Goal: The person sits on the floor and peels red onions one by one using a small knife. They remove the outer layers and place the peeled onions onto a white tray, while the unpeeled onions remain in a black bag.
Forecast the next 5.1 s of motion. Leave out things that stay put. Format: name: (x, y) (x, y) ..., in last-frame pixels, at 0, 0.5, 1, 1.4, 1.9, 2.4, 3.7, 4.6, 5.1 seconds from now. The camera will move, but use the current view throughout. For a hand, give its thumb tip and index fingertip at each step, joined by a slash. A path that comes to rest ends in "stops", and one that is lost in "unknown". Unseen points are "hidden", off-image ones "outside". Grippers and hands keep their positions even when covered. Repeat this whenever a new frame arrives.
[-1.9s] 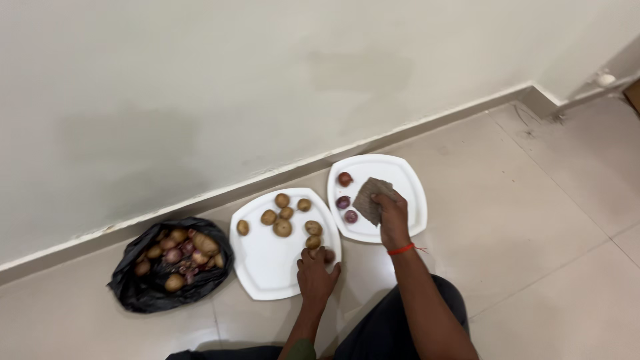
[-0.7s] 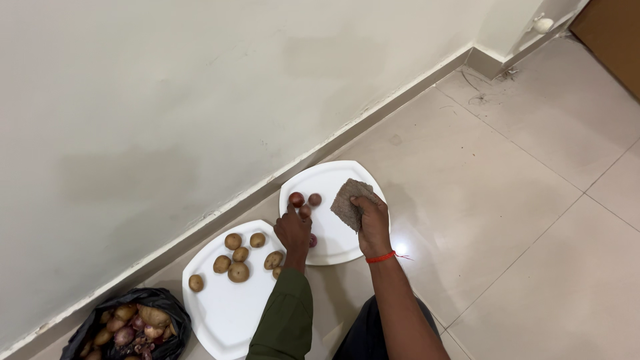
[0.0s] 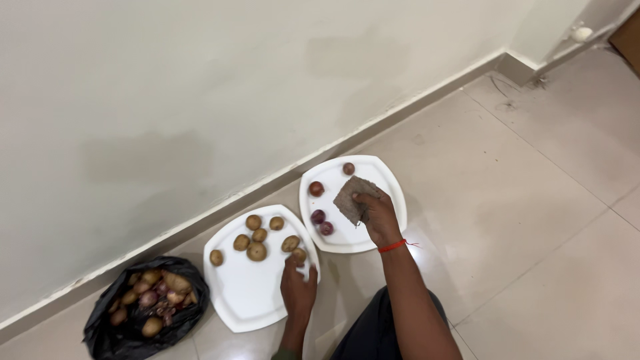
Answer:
grey-brown scrubbing cloth: (352, 198) (321, 234) (330, 239) (374, 221) (313, 281) (277, 287) (304, 281) (252, 295) (257, 287)
purple-red onion: (148, 299) (148, 299) (148, 299) (148, 299) (148, 299) (148, 299) (71, 341) (217, 296) (222, 288)
small light reddish-brown onion: (355, 211) (379, 221) stops
left hand: (314, 268)/(298, 256) (287, 310)/(274, 298) (240, 307)/(249, 327) (216, 317)/(216, 310) (195, 300)/(195, 298) (146, 338)/(140, 331) (150, 308)/(134, 308) (261, 295)/(257, 281) (257, 285)/(259, 272)
right hand: (357, 195)/(355, 184) (322, 236)/(321, 221) (329, 244)/(323, 229) (369, 224)/(364, 209) (319, 291)/(308, 284) (281, 287)/(266, 284) (305, 281)/(295, 273) (264, 299)/(245, 292) (271, 292)/(253, 285)

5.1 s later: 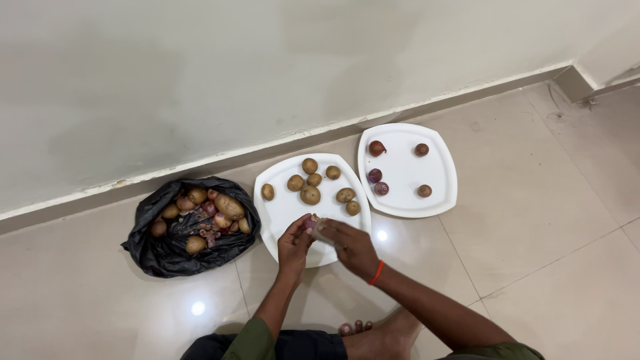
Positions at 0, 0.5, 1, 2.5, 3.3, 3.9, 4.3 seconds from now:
purple-red onion: (311, 225) (310, 224) (298, 224) (292, 225) (293, 222) (300, 228) (298, 227)

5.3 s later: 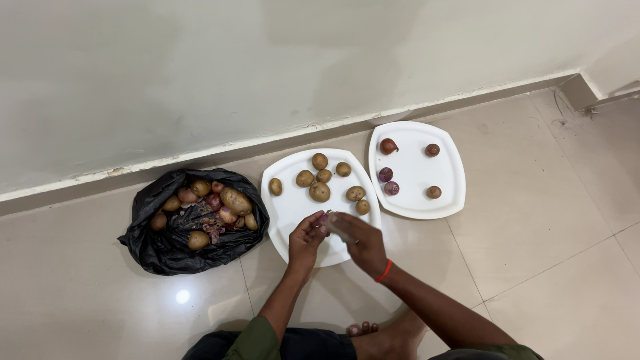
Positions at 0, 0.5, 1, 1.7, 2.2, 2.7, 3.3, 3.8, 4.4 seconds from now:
grey-brown scrubbing cloth: (336, 227) (330, 228) (331, 230) (344, 226) (334, 224) (334, 223) (335, 216) (337, 219) (321, 223)
purple-red onion: (324, 222) (323, 221) (324, 219) (326, 225) (326, 229) (308, 213) (326, 220) (323, 220) (312, 213)
left hand: (325, 228)/(323, 212) (327, 231)/(323, 215) (321, 226)/(321, 215) (322, 227)/(322, 218) (327, 230)/(323, 221) (305, 215)/(307, 207) (322, 221)/(326, 213) (321, 225)/(320, 211) (308, 215)/(315, 210)
right hand: (347, 233)/(333, 219) (343, 235)/(328, 225) (346, 238)/(327, 229) (352, 233)/(335, 213) (345, 229)/(327, 215) (349, 230)/(330, 217) (337, 215)/(326, 205) (343, 222)/(328, 207) (336, 233)/(317, 224)

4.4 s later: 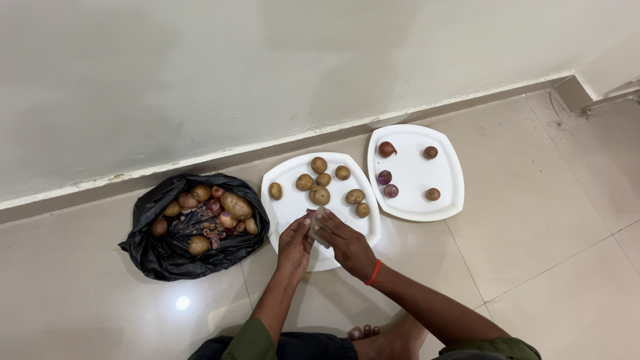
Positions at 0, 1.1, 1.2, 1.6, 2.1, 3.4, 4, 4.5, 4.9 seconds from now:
grey-brown scrubbing cloth: (319, 226) (330, 234) (335, 224) (328, 223) (324, 237) (320, 227) (319, 233) (339, 226) (328, 227)
purple-red onion: (310, 217) (310, 217) (317, 222) (320, 227) (307, 217) (312, 220) (313, 221) (327, 222) (321, 225)
left hand: (306, 219)/(313, 214) (307, 221)/(309, 212) (317, 225)/(316, 213) (318, 226)/(319, 216) (297, 218)/(308, 218) (308, 222)/(316, 217) (302, 222)/(313, 219) (320, 224)/(328, 217) (322, 229)/(323, 218)
right hand: (335, 236)/(315, 227) (342, 236)/(323, 219) (343, 227)/(330, 209) (336, 228)/(323, 213) (337, 241)/(320, 229) (333, 237)/(316, 229) (336, 245)/(317, 238) (344, 228)/(334, 211) (343, 236)/(325, 224)

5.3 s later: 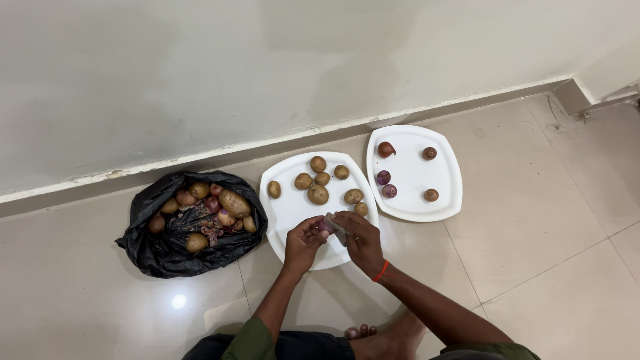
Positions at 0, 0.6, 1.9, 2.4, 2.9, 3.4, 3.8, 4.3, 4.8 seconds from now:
grey-brown scrubbing cloth: (337, 228) (328, 237) (324, 230) (335, 228) (327, 226) (327, 226) (332, 230) (324, 249) (331, 224)
purple-red onion: (325, 227) (315, 216) (315, 219) (322, 225) (320, 228) (321, 231) (321, 226) (308, 219) (321, 226)
left hand: (326, 232)/(324, 218) (309, 221)/(315, 219) (311, 222)/(317, 215) (322, 229)/(323, 217) (319, 228)/(325, 220) (324, 231)/(327, 221) (322, 232)/(321, 217) (306, 223)/(300, 210) (321, 231)/(319, 217)
right hand: (347, 230)/(333, 217) (347, 242)/(329, 232) (338, 241)/(321, 235) (341, 229)/(331, 213) (344, 232)/(326, 218) (343, 232)/(327, 217) (340, 233)/(329, 214) (337, 248)/(322, 233) (336, 226)/(327, 212)

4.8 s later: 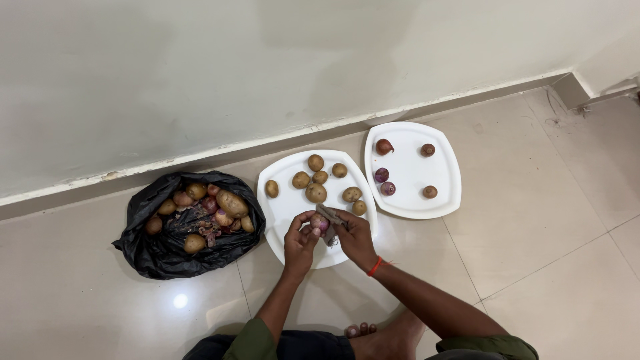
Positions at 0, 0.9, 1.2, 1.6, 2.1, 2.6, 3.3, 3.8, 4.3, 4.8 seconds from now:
grey-brown scrubbing cloth: (329, 221) (327, 232) (332, 228) (328, 224) (335, 221) (316, 228) (330, 228) (329, 236) (334, 228) (311, 230)
purple-red onion: (319, 223) (313, 221) (311, 221) (317, 220) (320, 224) (309, 220) (315, 223) (309, 214) (323, 223) (308, 216)
left hand: (319, 228)/(316, 214) (321, 230)/(310, 212) (322, 228)/(309, 215) (322, 229)/(314, 209) (324, 231)/(321, 213) (305, 219)/(316, 216) (311, 220)/(321, 219) (303, 216)/(309, 211) (318, 224)/(319, 218) (300, 216)/(303, 217)
right hand: (334, 223)/(325, 208) (335, 232)/(326, 216) (340, 226)/(331, 212) (335, 229)/(326, 211) (342, 224)/(331, 207) (334, 243)/(315, 232) (338, 230)/(325, 212) (341, 240)/(325, 225) (336, 224)/(328, 213) (328, 239)/(309, 230)

